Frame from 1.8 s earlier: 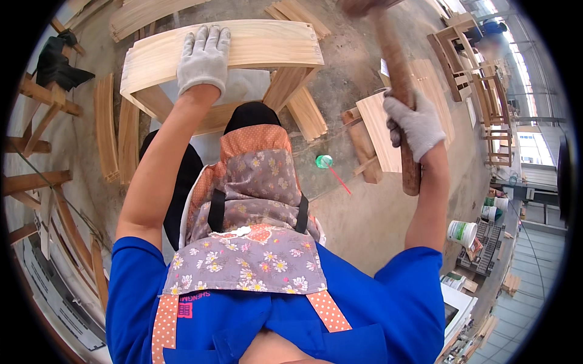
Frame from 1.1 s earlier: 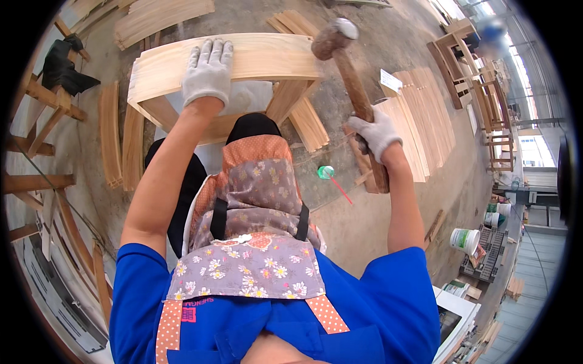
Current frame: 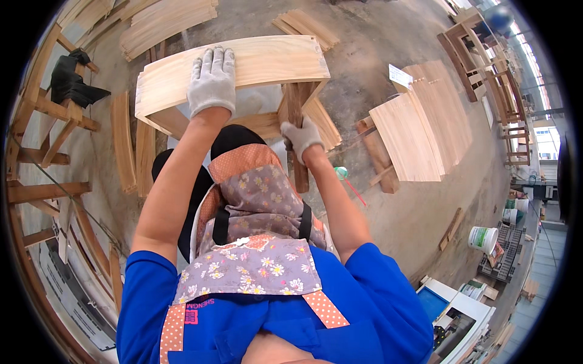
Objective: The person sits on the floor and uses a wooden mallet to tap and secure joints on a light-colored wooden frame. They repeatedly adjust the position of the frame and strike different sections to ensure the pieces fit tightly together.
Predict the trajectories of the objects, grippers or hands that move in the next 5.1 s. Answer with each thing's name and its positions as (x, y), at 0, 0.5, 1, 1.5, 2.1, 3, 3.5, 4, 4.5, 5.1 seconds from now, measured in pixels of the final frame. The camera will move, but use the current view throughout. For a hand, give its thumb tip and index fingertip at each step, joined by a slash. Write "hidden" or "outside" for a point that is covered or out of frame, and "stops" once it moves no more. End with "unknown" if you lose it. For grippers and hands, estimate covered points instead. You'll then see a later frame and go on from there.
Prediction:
wooden-handled mallet: (294, 116) (379, 91) (356, 83) (362, 66) (332, 93) (312, 101) (355, 144) (359, 131) (336, 115) (355, 119)
light wooden box frame: (231, 78) (228, 78) (228, 78) (226, 79) (213, 80) (146, 108) (165, 66) (249, 58) (220, 81) (213, 93)
left hand: (223, 71)/(224, 49) (220, 72)/(222, 49) (221, 72)/(224, 48) (222, 75)/(223, 51) (256, 128)/(250, 104) (178, 76)/(173, 81) (99, 66)/(106, 53) (153, 87)/(162, 77) (158, 126)/(160, 121) (216, 128)/(200, 106)
right hand: (283, 126)/(288, 126) (360, 150)/(361, 141) (358, 114)/(362, 113) (350, 98)/(355, 100) (322, 120)/(328, 120) (309, 154)/(315, 143) (344, 162)/(348, 163) (345, 149)/(349, 150) (327, 146)/(331, 141) (346, 150)/(350, 148)

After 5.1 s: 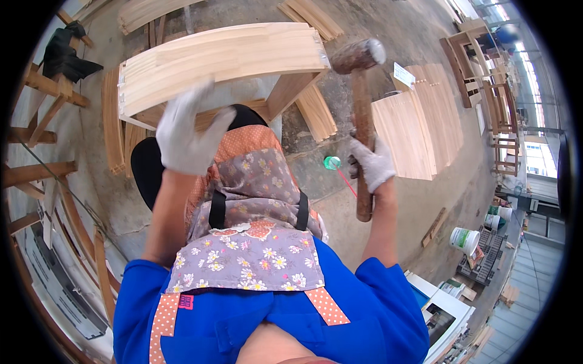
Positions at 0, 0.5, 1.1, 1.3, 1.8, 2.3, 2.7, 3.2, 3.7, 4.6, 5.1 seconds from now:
wooden-handled mallet: (363, 111) (370, 108) (404, 74) (372, 87) (391, 58) (384, 71) (245, 63) (166, 70) (156, 57) (170, 35) (176, 49)
light wooden box frame: (223, 69) (223, 70) (221, 70) (225, 71) (222, 71) (212, 81) (209, 74) (206, 77) (198, 69) (203, 68) (212, 69)
left hand: (222, 106)/(208, 81) (216, 70)/(216, 35) (212, 72)/(213, 37) (213, 71)/(215, 37) (211, 70)/(215, 38) (234, 83)/(212, 38) (164, 86)/(128, 91) (166, 81)/(136, 85) (169, 86)/(136, 88) (172, 83)/(137, 84) (159, 95)/(145, 83)
right hand: (352, 141)/(354, 140) (371, 147)/(374, 143) (378, 119)/(381, 114) (368, 126)/(371, 122) (370, 93)/(374, 93) (361, 119)/(362, 113) (269, 105)/(268, 113) (177, 73)/(195, 90) (159, 60)/(178, 81) (175, 58)/(186, 86) (188, 95)/(206, 112)

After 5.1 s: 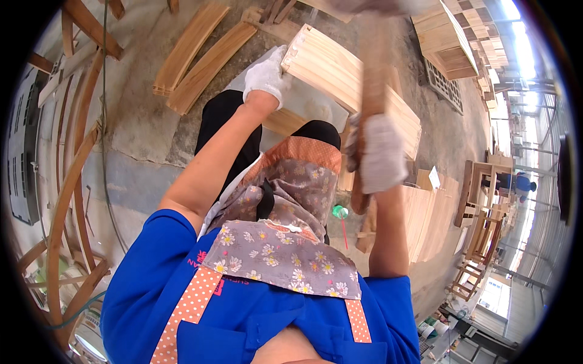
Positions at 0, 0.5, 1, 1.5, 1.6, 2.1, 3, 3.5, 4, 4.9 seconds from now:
wooden-handled mallet: (374, 73) (333, 97) (335, 91) (347, 95) (374, 116) (356, 155) (299, 151) (301, 118) (303, 121) (326, 83)
left hand: (288, 70)/(282, 49) (293, 69)/(285, 55) (290, 68)/(283, 56) (289, 75)/(281, 56) (281, 77)/(284, 58) (291, 40)/(284, 36) (301, 21)/(289, 23) (308, 69)/(293, 54) (309, 64)/(290, 50) (305, 70)/(291, 49)
right hand: (360, 110)/(347, 127) (347, 125)/(340, 135) (351, 118)/(340, 137) (357, 135)/(337, 149) (357, 165)/(344, 166) (333, 206)/(333, 200) (299, 192)/(300, 191) (288, 121)/(297, 121) (291, 141)/(295, 141) (321, 117)/(326, 113)

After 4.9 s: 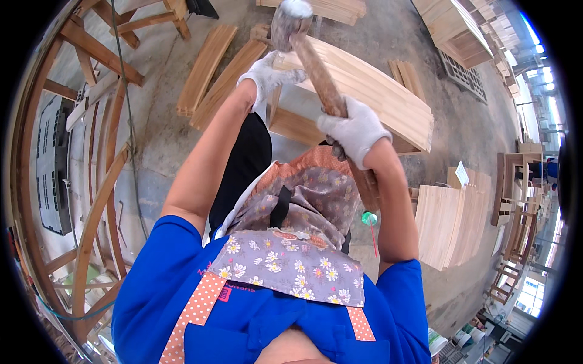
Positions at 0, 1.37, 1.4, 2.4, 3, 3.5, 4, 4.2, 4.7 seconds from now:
wooden-handled mallet: (323, 86) (417, 150) (415, 147) (346, 83) (427, 195) (360, 177) (377, 168) (365, 183) (411, 192)
light wooden box frame: (346, 94) (344, 93) (344, 93) (352, 100) (356, 97) (362, 99) (368, 102) (367, 101) (364, 98)
left hand: (305, 77)/(291, 58) (286, 31)/(284, 31) (287, 32)/(284, 32) (307, 62)/(298, 52) (363, 105)/(368, 61) unknown
right hand: (322, 120)/(330, 116) (390, 190)/(388, 174) (389, 188)/(386, 173) (334, 112)/(335, 109) (403, 223)/(402, 216) (347, 186)/(348, 187) (364, 171)/(368, 168) (352, 194)/(354, 192) (385, 218)/(390, 206)

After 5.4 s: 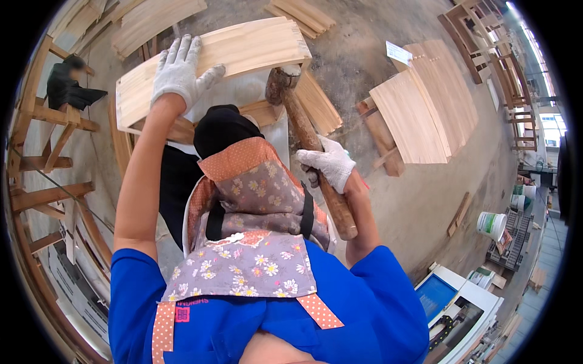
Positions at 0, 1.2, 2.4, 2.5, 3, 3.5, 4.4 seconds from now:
wooden-handled mallet: (303, 129) (285, 116) (364, 79) (360, 84) (367, 65) (353, 63) (341, 57)
right hand: (293, 157)/(296, 153) (272, 120)/(277, 124) (361, 104)/(359, 109) (361, 104)/(360, 112) (363, 97)/(359, 107) (352, 73)/(349, 82) (341, 56)/(335, 77)

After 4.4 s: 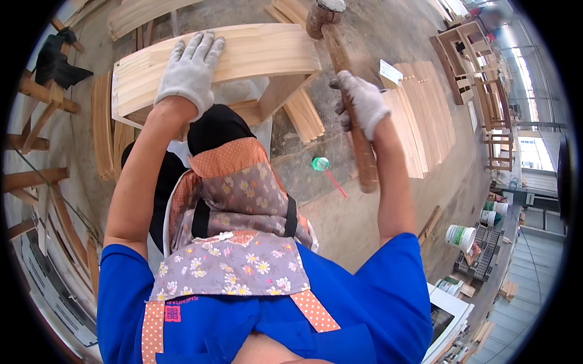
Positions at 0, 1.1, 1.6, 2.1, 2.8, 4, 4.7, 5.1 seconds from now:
wooden-handled mallet: (344, 73) (361, 87) (360, 71) (353, 70) (302, 135) (347, 96) (347, 90) (341, 79)
right hand: (346, 72)/(335, 90) (367, 86)/(348, 103) (369, 70)/(346, 85) (353, 60)/(337, 76) (291, 160)/(296, 160) (341, 108)/(340, 123) (343, 97)/(338, 116) (340, 82)/(334, 105)

